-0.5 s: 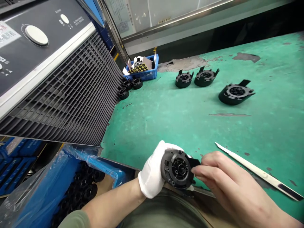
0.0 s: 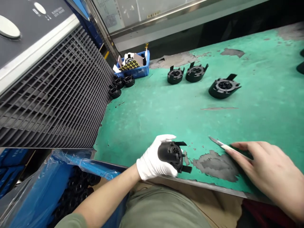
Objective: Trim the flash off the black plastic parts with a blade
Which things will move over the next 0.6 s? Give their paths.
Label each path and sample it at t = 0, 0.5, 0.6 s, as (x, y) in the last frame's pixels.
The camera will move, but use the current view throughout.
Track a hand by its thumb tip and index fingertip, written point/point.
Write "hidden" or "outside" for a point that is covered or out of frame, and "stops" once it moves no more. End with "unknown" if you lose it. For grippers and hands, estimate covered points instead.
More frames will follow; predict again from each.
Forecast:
round black plastic part with tabs: (171, 156) (159, 149) (159, 150)
white utility knife: (234, 152) (194, 156) (188, 157)
left hand: (179, 185)/(174, 140) (155, 151)/(159, 138) (155, 149)/(160, 137)

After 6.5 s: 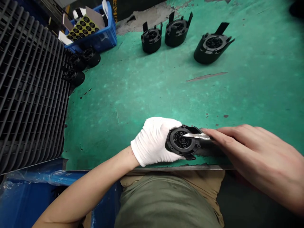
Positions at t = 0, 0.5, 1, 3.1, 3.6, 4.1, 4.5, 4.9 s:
round black plastic part with tabs: (212, 47) (212, 47) (212, 47) (212, 47) (212, 47) (212, 47) (212, 47) (187, 84)
white utility knife: (209, 137) (210, 137) (210, 140) hidden hidden hidden (257, 98) (257, 98)
right hand: (232, 148)/(205, 126) (231, 150)/(206, 128) (234, 151)/(209, 132) unknown

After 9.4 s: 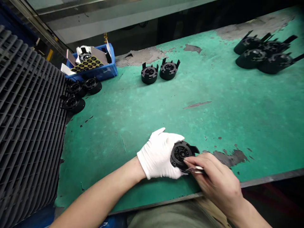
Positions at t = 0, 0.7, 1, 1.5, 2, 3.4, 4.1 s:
white utility knife: (198, 170) (197, 173) (195, 172) (195, 171) (191, 165) (197, 173) (196, 175)
left hand: (192, 174)/(184, 147) (174, 155)/(188, 137) (173, 155)/(187, 138) (173, 156)/(188, 139) (175, 154)/(188, 139) (175, 155)/(184, 144) (176, 152)/(183, 145)
right hand: (192, 160)/(185, 159) (196, 165)/(183, 155) (195, 162)/(181, 152) (195, 163)/(180, 155) (190, 161)/(181, 151) (196, 164)/(183, 153) (198, 161)/(183, 153)

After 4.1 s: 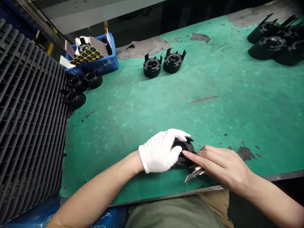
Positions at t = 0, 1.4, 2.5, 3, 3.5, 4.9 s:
white utility knife: (199, 172) (197, 167) (206, 151) (199, 147) (202, 148) (203, 144)
left hand: (179, 148)/(186, 142) (176, 151)/(187, 140) (174, 153)/(184, 139) stops
right hand: (202, 158)/(187, 149) (200, 152)/(183, 151) (219, 156)/(195, 143) (214, 146)/(194, 147) (214, 148)/(194, 149) (217, 140)/(198, 148)

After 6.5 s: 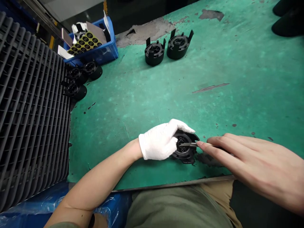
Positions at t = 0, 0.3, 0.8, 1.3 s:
white utility knife: (199, 145) (200, 145) (200, 148) (223, 144)
left hand: (175, 145)/(192, 133) (176, 145)/(192, 132) (176, 142)/(190, 131) (191, 152)/(182, 120)
right hand: (225, 155)/(196, 145) (226, 152)/(198, 146) (223, 154)/(198, 150) (221, 148)/(210, 139)

